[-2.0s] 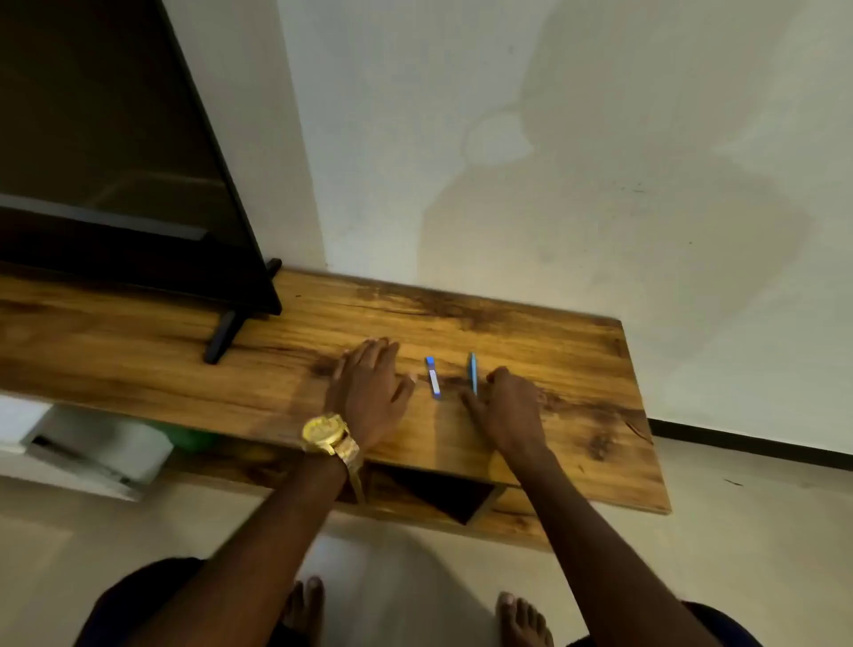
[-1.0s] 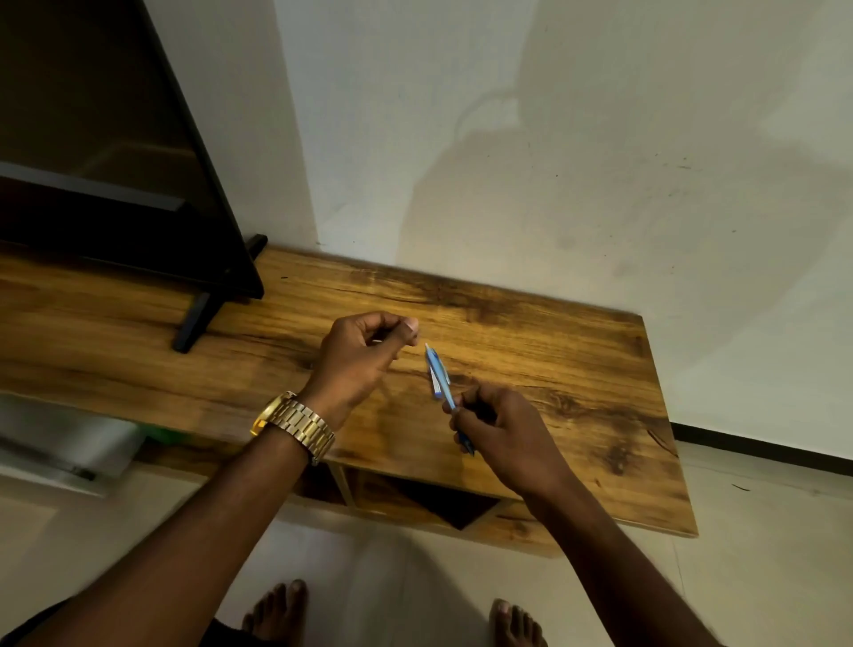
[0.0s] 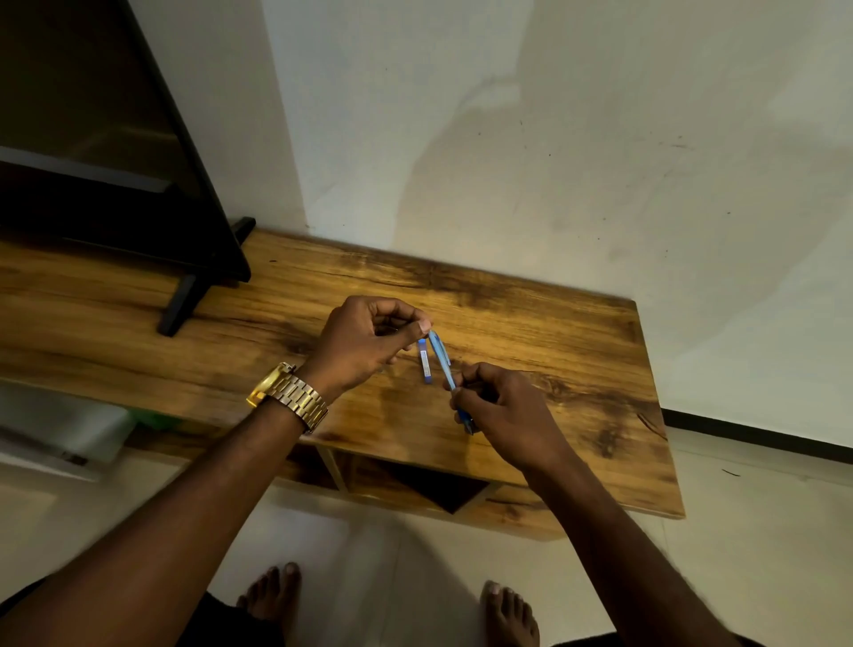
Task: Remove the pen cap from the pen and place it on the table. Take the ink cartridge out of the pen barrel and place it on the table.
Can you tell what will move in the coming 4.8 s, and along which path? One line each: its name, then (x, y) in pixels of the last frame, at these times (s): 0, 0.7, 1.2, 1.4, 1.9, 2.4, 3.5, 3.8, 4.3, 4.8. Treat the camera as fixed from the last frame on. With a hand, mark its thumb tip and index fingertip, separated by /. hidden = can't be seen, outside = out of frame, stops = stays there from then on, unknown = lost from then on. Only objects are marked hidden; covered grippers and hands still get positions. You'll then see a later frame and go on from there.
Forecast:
blue mechanical pencil: (450, 380) (446, 382) (460, 372) (465, 368) (484, 372) (473, 343) stops
translucent purple lead refill tube: (425, 363) (425, 363) (425, 363) (425, 363) (425, 363) (415, 359) (432, 357) (460, 348) (478, 336) (421, 357)
small blue refill tube cap: (421, 343) (421, 343) (421, 343) (421, 343) (421, 343) (415, 338) (412, 321) hidden hidden hidden
tiny white pencil eraser: (429, 330) (398, 301) (379, 330) (373, 341) (357, 364) (357, 364) (357, 364) (357, 364) (357, 364) hidden
left hand: (425, 326)/(424, 321) (394, 299)/(396, 306) (361, 359)/(347, 357) (360, 358)/(345, 358) (339, 346)/(337, 346) (343, 334)/(335, 333) (405, 311)/(406, 319) (348, 333)/(341, 336) (349, 292)/(382, 303) (349, 301)/(450, 305)
right hand: (457, 388)/(448, 386) (454, 390)/(446, 387) (465, 380)/(457, 377) (471, 377)/(463, 372) (480, 381)/(486, 376) (419, 368)/(431, 367) (445, 367)/(447, 373) (466, 360)/(468, 367) (482, 350)/(482, 354) (455, 339)/(448, 345)

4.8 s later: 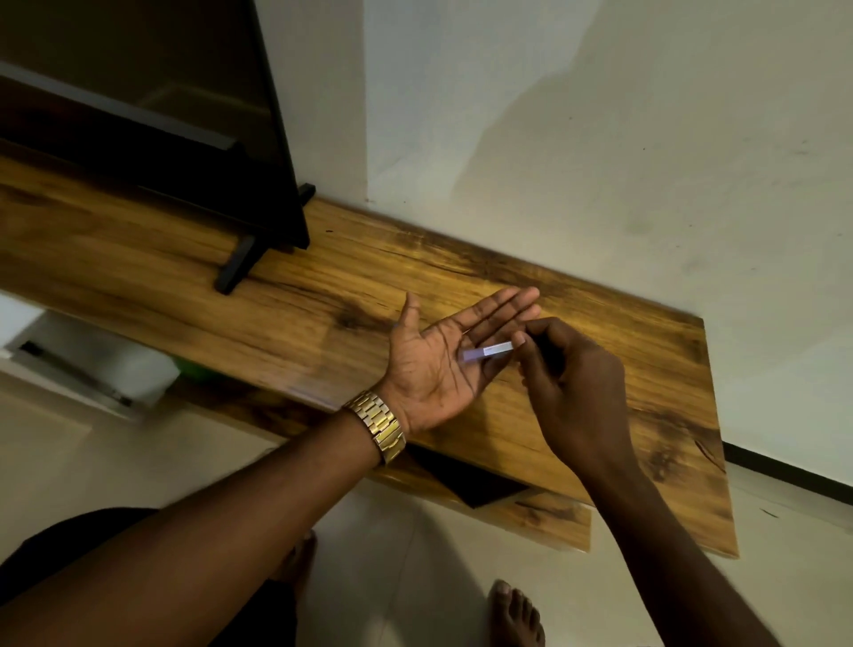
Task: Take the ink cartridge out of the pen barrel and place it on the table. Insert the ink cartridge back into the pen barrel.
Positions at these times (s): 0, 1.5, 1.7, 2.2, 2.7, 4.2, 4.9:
translucent purple lead refill tube: (492, 351) (519, 326) (534, 317) (481, 363) (469, 360) (474, 368) (474, 368)
thin pencil lead: hidden (455, 370) (449, 366) (409, 325) (412, 331) (495, 336) (462, 296)
left hand: (412, 281)/(514, 299) (416, 294)/(507, 299) (408, 289)/(501, 290) (345, 268)/(440, 254) (352, 263)/(447, 261) (493, 346)/(490, 342) (452, 287)/(455, 287)
right hand: (521, 336)/(512, 341) (558, 312)/(546, 309) (577, 303)/(563, 296) (488, 369)/(497, 372) (485, 357)/(490, 356) (497, 350)/(495, 358) (518, 350)/(524, 345)

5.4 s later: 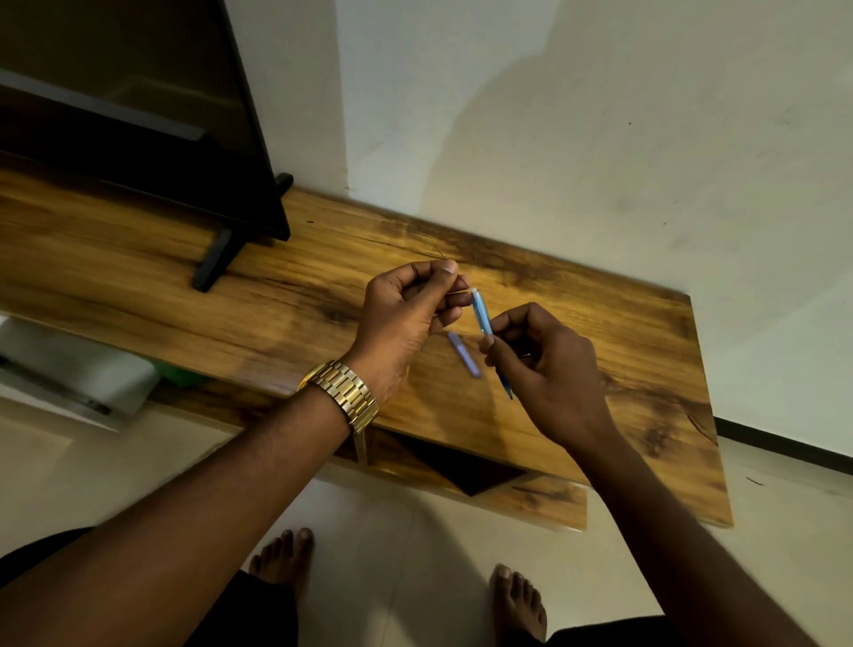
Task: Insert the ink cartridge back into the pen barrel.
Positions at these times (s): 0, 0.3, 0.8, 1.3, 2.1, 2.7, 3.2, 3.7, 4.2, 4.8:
blue mechanical pencil: (492, 343) (491, 345) (493, 344) (489, 342) (518, 323) (510, 329) (490, 332) (499, 330) stops
tiny white pencil eraser: hidden hidden hidden hidden hidden hidden (471, 281) (471, 284) (469, 288) (468, 298)
left hand: (448, 270)/(454, 268) (452, 277)/(456, 273) (464, 289)/(465, 287) (478, 300)/(479, 289) (393, 322)/(392, 321) (437, 297)/(432, 300) (462, 277)/(464, 274) (465, 276)/(469, 275) (462, 283)/(463, 282) (459, 293)/(458, 291)
right hand: (488, 338)/(492, 331) (490, 340)/(492, 332) (491, 340)/(494, 332) (491, 339)/(493, 331) (517, 319)/(524, 312) (506, 323)/(513, 316) (489, 333)/(496, 320) (501, 330)/(501, 319) stops

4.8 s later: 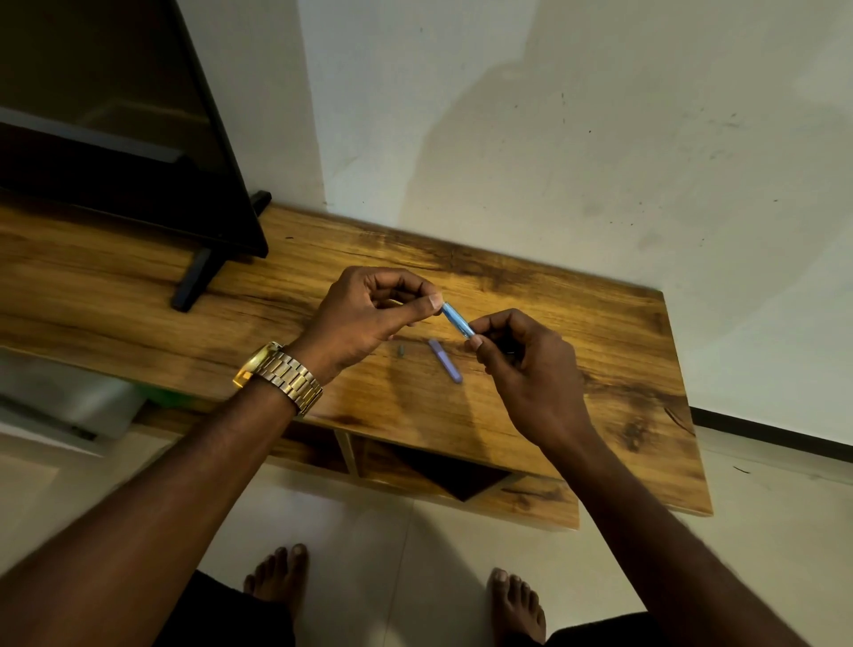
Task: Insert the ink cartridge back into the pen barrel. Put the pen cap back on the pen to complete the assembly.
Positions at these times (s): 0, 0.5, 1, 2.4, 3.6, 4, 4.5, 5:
blue mechanical pencil: (473, 336) (492, 327) (507, 326) (486, 334) (504, 349) stops
translucent purple lead refill tube: (445, 362) (445, 362) (445, 362) (445, 362) (445, 362) (444, 360) (456, 324) (461, 314)
small blue refill tube cap: hidden hidden hidden hidden (369, 329) (391, 330) (415, 297) (433, 304)
small translucent pencil end cap: (401, 351) hidden hidden (451, 302) (487, 321) stops
tiny white pencil eraser: (443, 306) (460, 285) (472, 283) hidden hidden hidden hidden hidden
left hand: (434, 301)/(433, 299) (411, 347)/(409, 335) (421, 309)/(432, 299) (442, 303)/(449, 292) (368, 327)/(368, 315) (388, 331)/(383, 327) (410, 301)/(412, 291) (431, 306)/(435, 300)
right hand: (476, 340)/(474, 329) (491, 327)/(490, 318) (502, 326)/(498, 318) (486, 336)/(483, 327) (504, 349)/(514, 343) (447, 364)/(455, 348) (467, 334)/(471, 328) (472, 329)/(477, 318)

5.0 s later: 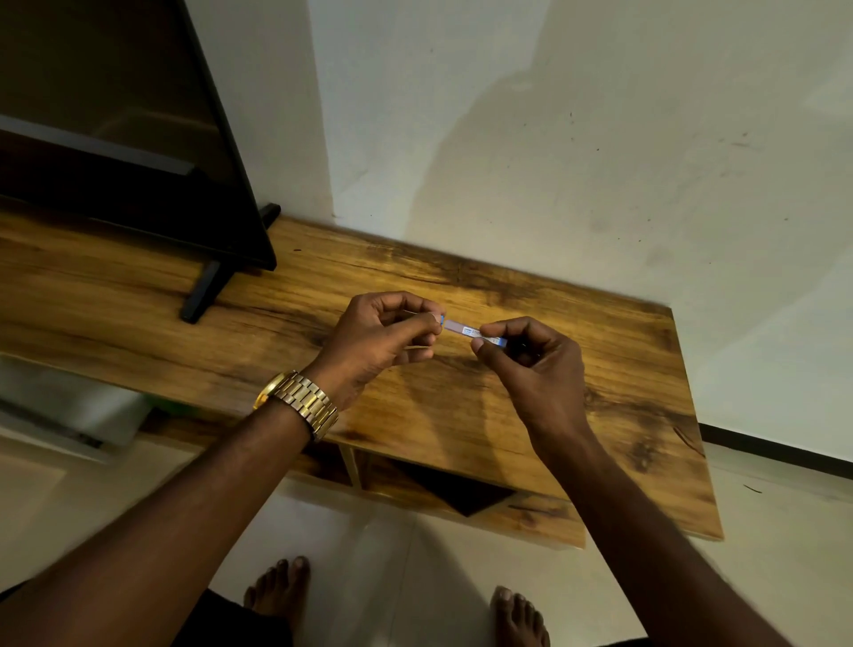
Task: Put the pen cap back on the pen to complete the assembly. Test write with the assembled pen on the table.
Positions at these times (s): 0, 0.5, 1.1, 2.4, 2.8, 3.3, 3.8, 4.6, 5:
blue mechanical pencil: (510, 362) (510, 362) (510, 362) (510, 362) (524, 371) (457, 319) (418, 314) (387, 317) (416, 327)
translucent purple lead refill tube: (467, 331) (461, 331) (461, 336) (436, 375) stops
small blue refill tube cap: (439, 320) hidden hidden (441, 350) stops
small translucent pencil end cap: (494, 335) (494, 335) (494, 335) (494, 335) (499, 332) (406, 276) (351, 279) (341, 282) (380, 290)
left hand: (436, 322)/(440, 316) (431, 322)/(434, 315) (430, 333)/(432, 326) (443, 369)/(435, 361) (444, 327)/(439, 337) (414, 275)/(449, 298) (348, 268)/(377, 312) (341, 263)/(356, 312) (379, 275)/(394, 327)
right hand: (478, 345)/(483, 334) (474, 345)/(478, 335) (478, 348)/(481, 335) (523, 376)/(531, 365) (516, 376)/(517, 366) (479, 360)/(481, 346) (474, 408)/(504, 357) (471, 400)/(503, 352) (474, 399)/(505, 352)

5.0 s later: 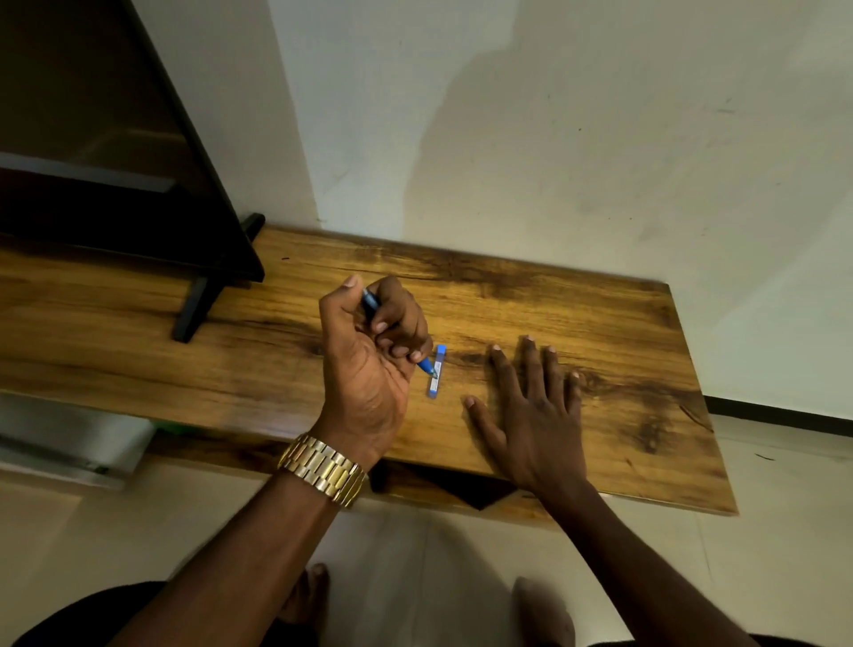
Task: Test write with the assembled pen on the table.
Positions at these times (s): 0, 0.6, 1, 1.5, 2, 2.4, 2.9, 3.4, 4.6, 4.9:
blue mechanical pencil: (400, 334) (392, 354) (398, 349) (399, 360) (392, 357) (393, 361) (390, 357) (386, 355) (369, 349) (372, 348)
small translucent pencil end cap: (367, 295) (364, 310) (368, 305) (365, 308) (362, 312) (359, 311) (355, 310) (349, 310) (310, 305) (316, 303)
left hand: (364, 279)/(383, 332) (355, 299)/(365, 355) (361, 282)/(373, 353) (374, 279)/(372, 352) (367, 282)/(366, 353) (362, 282)/(360, 351) (356, 277)/(355, 348) (352, 281)/(352, 348) (319, 283)/(327, 341) (324, 280)/(330, 337)

